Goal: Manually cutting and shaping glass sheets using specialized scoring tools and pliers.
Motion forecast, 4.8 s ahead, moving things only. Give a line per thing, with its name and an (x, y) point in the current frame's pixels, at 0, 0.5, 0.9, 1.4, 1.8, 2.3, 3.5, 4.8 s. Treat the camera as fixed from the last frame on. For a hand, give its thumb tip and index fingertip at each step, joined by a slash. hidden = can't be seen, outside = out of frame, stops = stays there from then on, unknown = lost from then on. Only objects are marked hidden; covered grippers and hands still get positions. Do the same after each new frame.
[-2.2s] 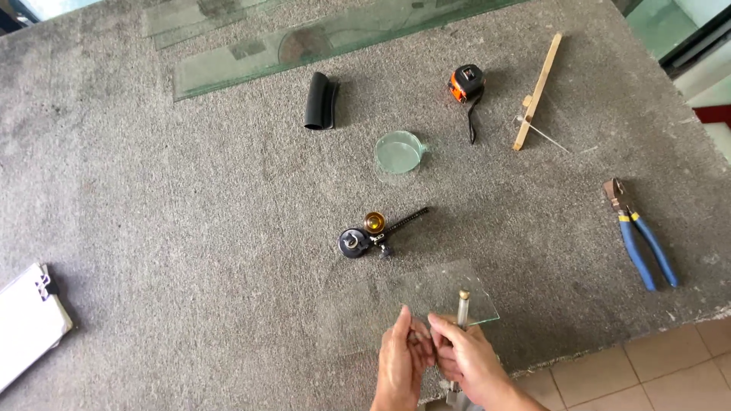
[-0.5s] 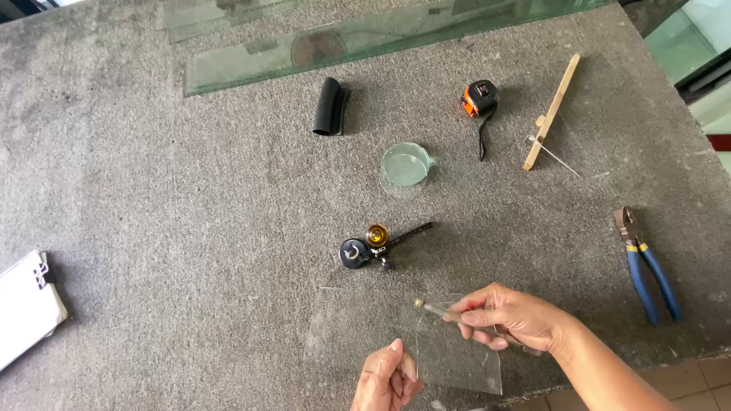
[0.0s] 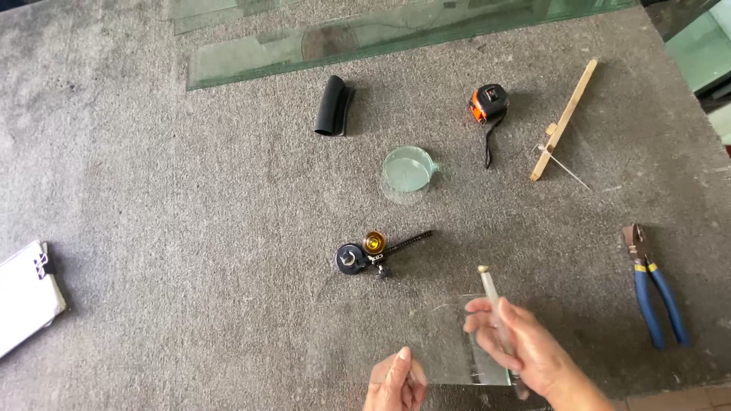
rectangular clear glass sheet: (383, 340) (371, 335) (371, 339) (360, 342) stops
pen-style glass cutter: (501, 325) (482, 326) (518, 305) (629, 320) (643, 372) (574, 268) (572, 251) (572, 251)
blue-handled pliers: (652, 283) (652, 283) (652, 283) (652, 283) (652, 283) (652, 283) outside outside
arch-shaped glass offcut: hidden hidden (483, 288) (524, 285) stops
round-cut clear glass piece: hidden hidden (491, 328) (514, 323) (516, 317) (508, 356) (494, 390) (490, 387)
left hand: (402, 349)/(416, 385) (384, 344)/(412, 367) (373, 353)/(403, 373) (442, 376)/(429, 381) (518, 309)/(483, 284) (479, 354)/(467, 342) (478, 394)/(459, 356) (475, 389)/(468, 381)
right hand: (504, 299)/(471, 311) (464, 318)/(458, 318) (496, 304)/(493, 309) (610, 302)/(600, 313) (631, 350)/(617, 355) (602, 286)/(621, 261) outside outside

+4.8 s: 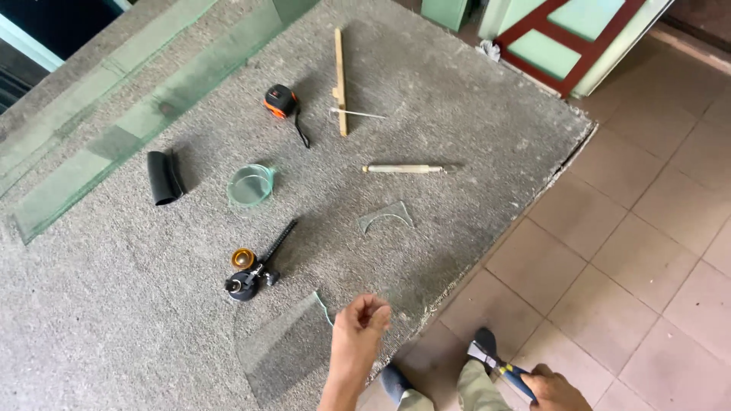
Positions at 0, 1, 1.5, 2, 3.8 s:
blue-handled pliers: (506, 371) (451, 377) (458, 378) (526, 336) (521, 171)
round-cut clear glass piece: (400, 301) (389, 320) (392, 320) (385, 310) (265, 163)
left hand: (389, 311)/(383, 309) (393, 319)/(361, 275) (395, 321)/(363, 276) (389, 319)/(362, 286) (287, 194)/(259, 157)
right hand: (538, 399)/(519, 381) (478, 409)/(459, 393) (480, 402)/(471, 392) (586, 364)/(569, 341) (563, 87)/(474, 115)

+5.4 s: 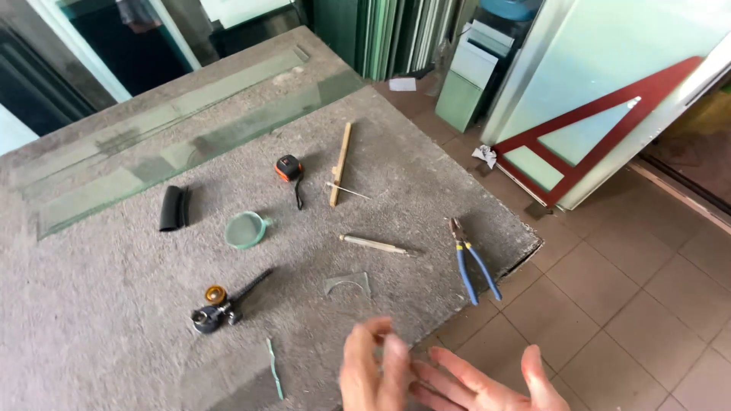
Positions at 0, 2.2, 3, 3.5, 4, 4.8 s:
rectangular clear glass sheet: (234, 379) (234, 379) (250, 388) (276, 370) (284, 355) (284, 355)
black circle cutter with amber knob: (223, 308) (223, 308) (223, 308) (223, 308) (223, 308) (247, 305)
arch-shaped glass offcut: (352, 282) (352, 282) (355, 286) (304, 343) hidden hidden
left hand: (398, 340)/(385, 323) (331, 328)/(340, 353) (209, 410)/outside (250, 399)/(222, 408) outside (159, 405)/(102, 396)
right hand: (537, 344)/(425, 356) (398, 326)/(351, 360) (371, 292)/(376, 277) unknown

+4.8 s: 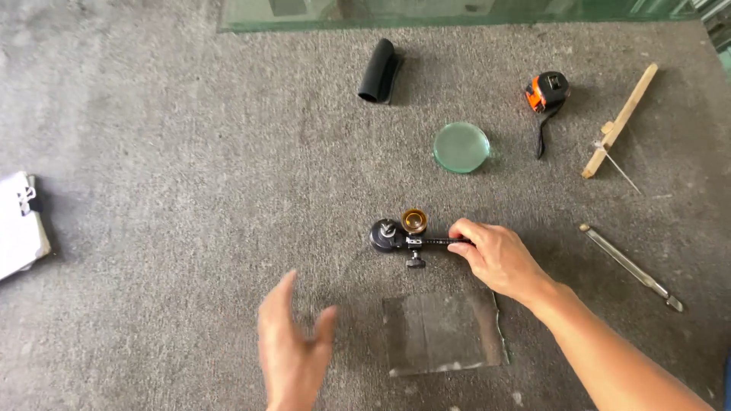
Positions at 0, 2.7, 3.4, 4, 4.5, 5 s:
black circle cutter with amber knob: (413, 239) (483, 387) (507, 325) (499, 331) (488, 331) (514, 331)
right hand: (452, 247)/(457, 235) (571, 361)/(572, 360) (568, 316)/(569, 306) (479, 327)/(484, 315) (468, 308)/(477, 314) (580, 274)/(586, 281)

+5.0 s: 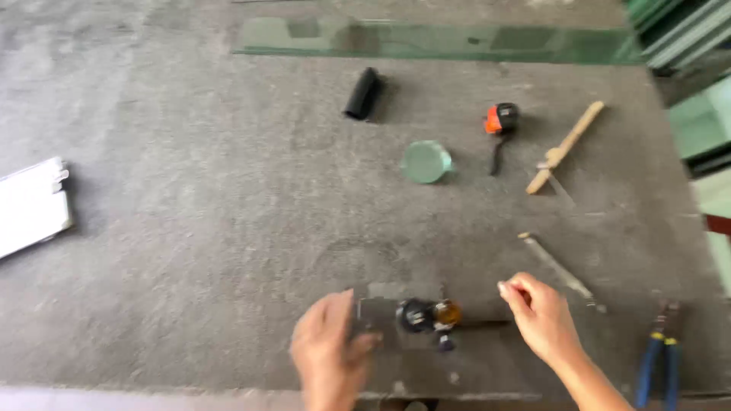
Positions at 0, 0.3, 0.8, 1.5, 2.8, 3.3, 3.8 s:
thin oil swab stick: (557, 185) (536, 213) (545, 237) (443, 381) outside outside outside
left hand: (364, 348)/(348, 303) (283, 336)/(241, 316) (309, 338)/(236, 318) (309, 330)/(236, 309) unknown
right hand: (498, 295)/(504, 303) (552, 251)/(555, 246) (558, 263)/(559, 264) outside/(451, 408) outside outside outside

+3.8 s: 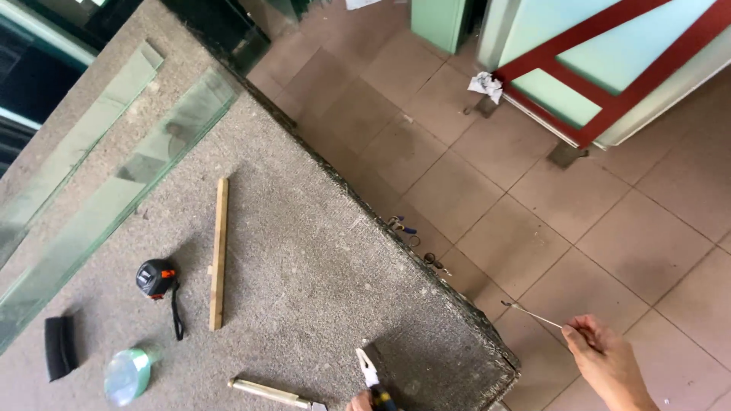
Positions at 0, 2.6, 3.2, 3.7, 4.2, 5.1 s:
thin oil swab stick: (537, 316) (477, 295) hidden hidden outside outside
right hand: (569, 330)/(571, 330) (483, 297)/(486, 298) (454, 331)/(458, 331) unknown

